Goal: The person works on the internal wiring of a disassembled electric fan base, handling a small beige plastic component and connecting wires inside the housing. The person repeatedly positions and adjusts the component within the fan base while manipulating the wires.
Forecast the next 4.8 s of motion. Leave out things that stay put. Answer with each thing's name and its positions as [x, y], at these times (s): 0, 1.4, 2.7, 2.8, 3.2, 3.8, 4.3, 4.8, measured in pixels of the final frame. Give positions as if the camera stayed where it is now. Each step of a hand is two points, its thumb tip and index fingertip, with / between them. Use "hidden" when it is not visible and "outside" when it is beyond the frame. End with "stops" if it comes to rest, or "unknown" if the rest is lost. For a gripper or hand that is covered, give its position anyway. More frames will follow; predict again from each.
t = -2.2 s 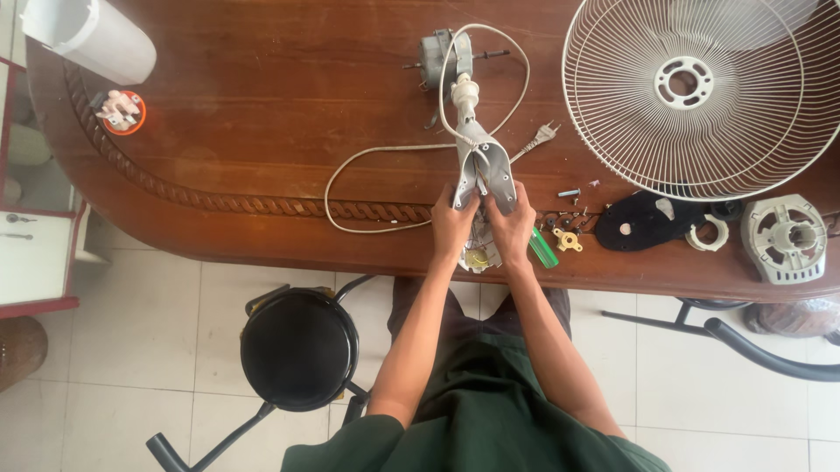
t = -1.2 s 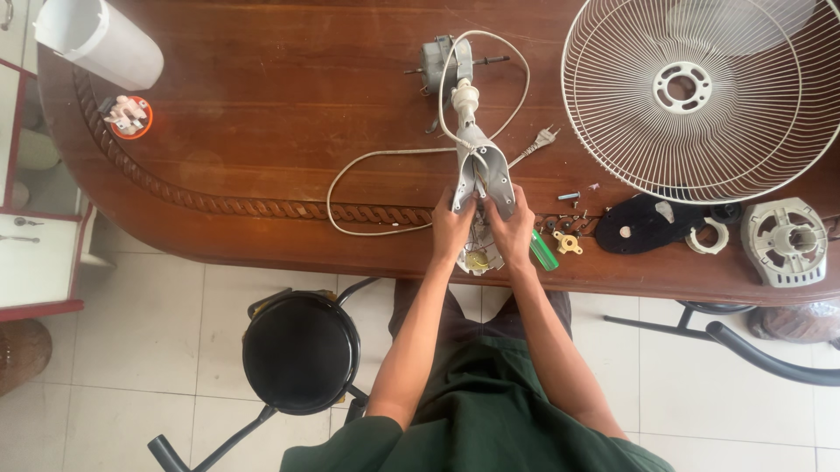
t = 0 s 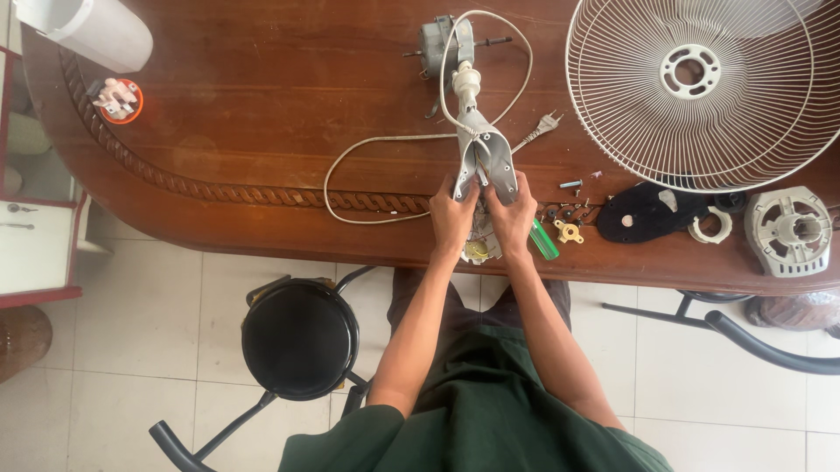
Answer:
left hand: [477, 178]/[470, 176] [475, 174]/[468, 176] [474, 177]/[467, 178] [473, 176]/[467, 179] [478, 182]/[470, 179] [476, 181]/[468, 182] [476, 183]/[468, 177] [469, 198]/[464, 182]
right hand: [489, 183]/[503, 174] [489, 177]/[499, 173] [490, 181]/[501, 174] [490, 180]/[499, 174] [489, 182]/[498, 175] [489, 180]/[496, 175] [489, 181]/[493, 176] [486, 201]/[489, 195]

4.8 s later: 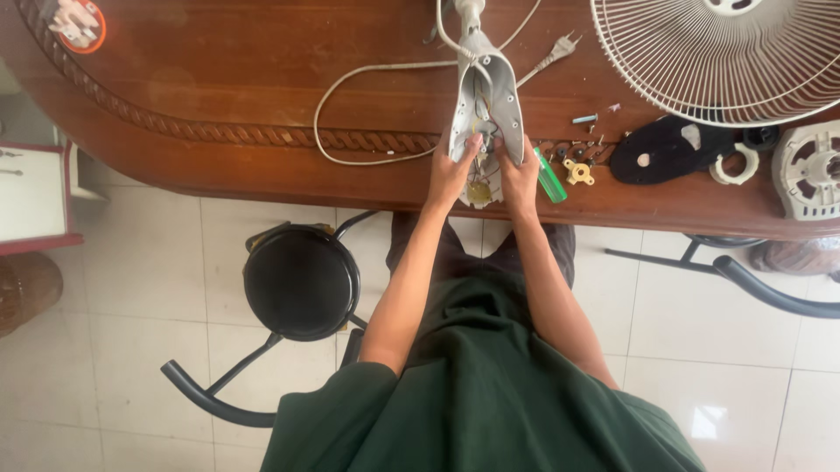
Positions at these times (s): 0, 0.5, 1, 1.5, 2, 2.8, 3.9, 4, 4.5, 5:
small beige plastic component: [579, 172] [579, 172] [579, 172] [581, 175] [566, 188] [509, 190] [484, 168] [483, 166] [483, 162] [483, 160]
left hand: [478, 138]/[472, 120] [470, 155]/[464, 133] [461, 164]/[442, 140] [457, 166]/[431, 142] [542, 208]/[529, 181] [497, 200]/[499, 183] [472, 179]/[471, 172] [472, 178]/[472, 174] [471, 174]/[472, 166] [470, 173]/[471, 161]
right hand: [496, 141]/[499, 135] [517, 175]/[532, 153] [573, 185]/[596, 166] [570, 185]/[591, 174] [555, 198]/[580, 188] [512, 203]/[521, 193] [492, 180]/[496, 173] [491, 178]/[496, 171] [492, 174]/[497, 167] [490, 171]/[496, 164]

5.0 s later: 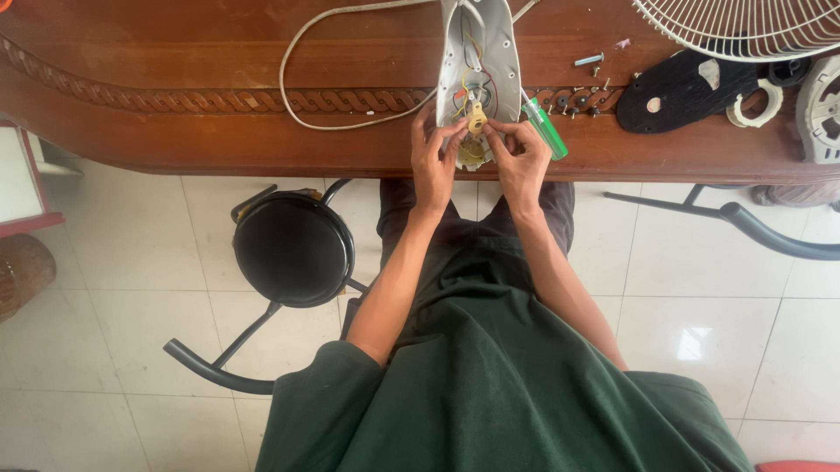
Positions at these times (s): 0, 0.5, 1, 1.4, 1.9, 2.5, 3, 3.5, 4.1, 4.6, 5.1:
right hand: [485, 130]/[492, 120] [485, 130]/[492, 121] [485, 128]/[493, 120] [485, 127]/[493, 118] [489, 147]/[489, 128] [485, 146]/[486, 133] [486, 149]/[507, 116] [480, 154]/[485, 127] [486, 152]/[500, 130] [483, 143]/[535, 102] [477, 141]/[528, 97]

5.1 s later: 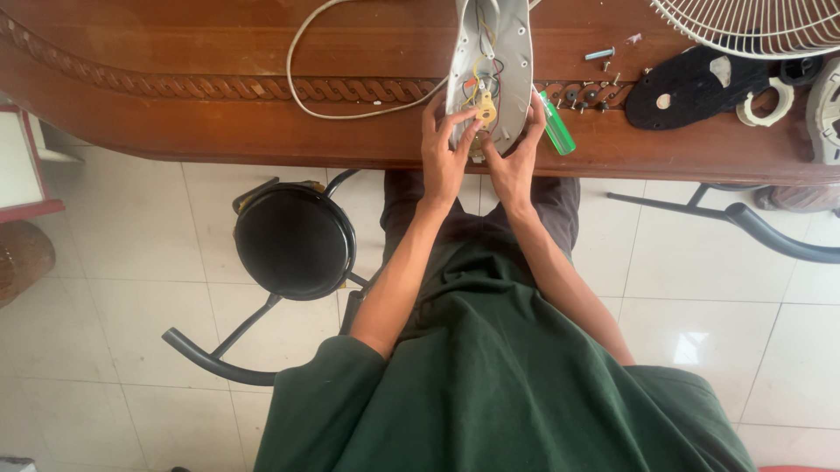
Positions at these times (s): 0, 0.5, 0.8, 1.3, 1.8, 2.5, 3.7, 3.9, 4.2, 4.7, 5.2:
right hand: [483, 136]/[535, 93] [501, 143]/[529, 114] [505, 149]/[531, 117] [507, 150]/[530, 127] [507, 157]/[529, 135] [512, 134]/[524, 133] [502, 135]/[518, 129] [498, 128]/[509, 111] [493, 125]/[500, 107] stops

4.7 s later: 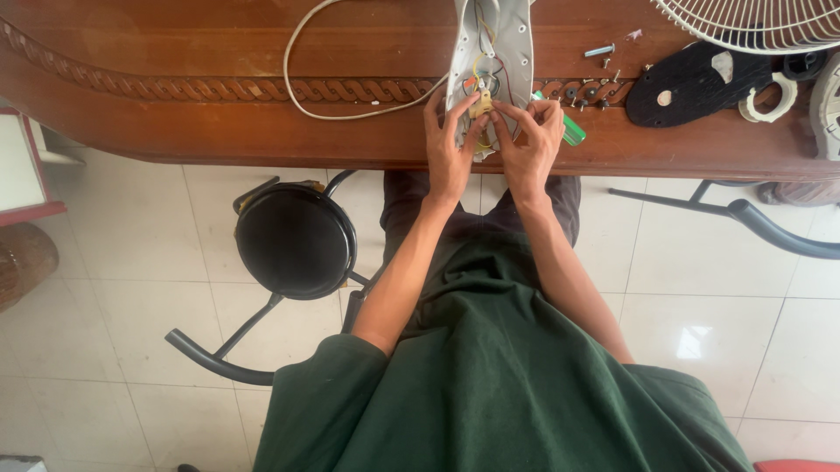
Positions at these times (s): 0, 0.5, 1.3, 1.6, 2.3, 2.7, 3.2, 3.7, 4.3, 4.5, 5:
small metal screw: hidden hidden hidden hidden hidden hidden hidden hidden [559, 99] [556, 99] [535, 100]
right hand: [491, 118]/[498, 103] [492, 118]/[499, 103] [491, 118]/[499, 104] [491, 117]/[499, 105] [491, 118]/[500, 106] [493, 118]/[500, 105] [591, 102]/[593, 94] [566, 111]/[571, 104] [559, 107]/[563, 96] [559, 107]/[563, 98] [538, 109]/[539, 99]

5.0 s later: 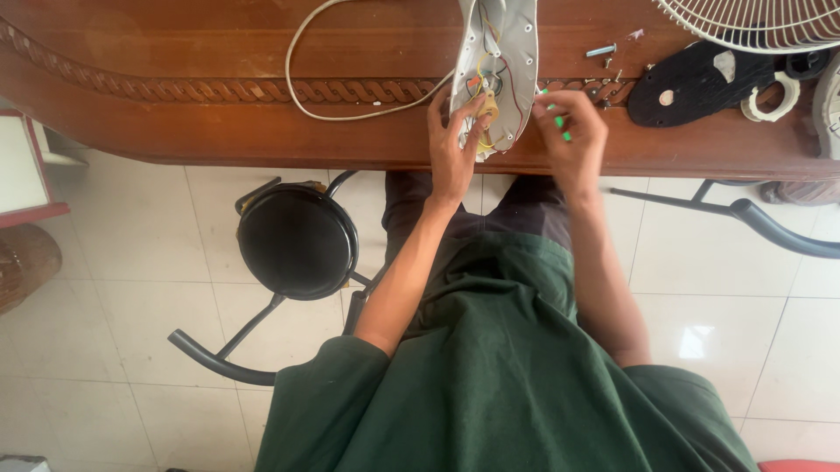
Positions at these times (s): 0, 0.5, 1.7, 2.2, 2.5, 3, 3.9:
small metal screw: [535, 101] [503, 106] [491, 98] stops
right hand: [538, 110]/[539, 99] [503, 114]/[511, 102] [489, 106]/[498, 98] stops

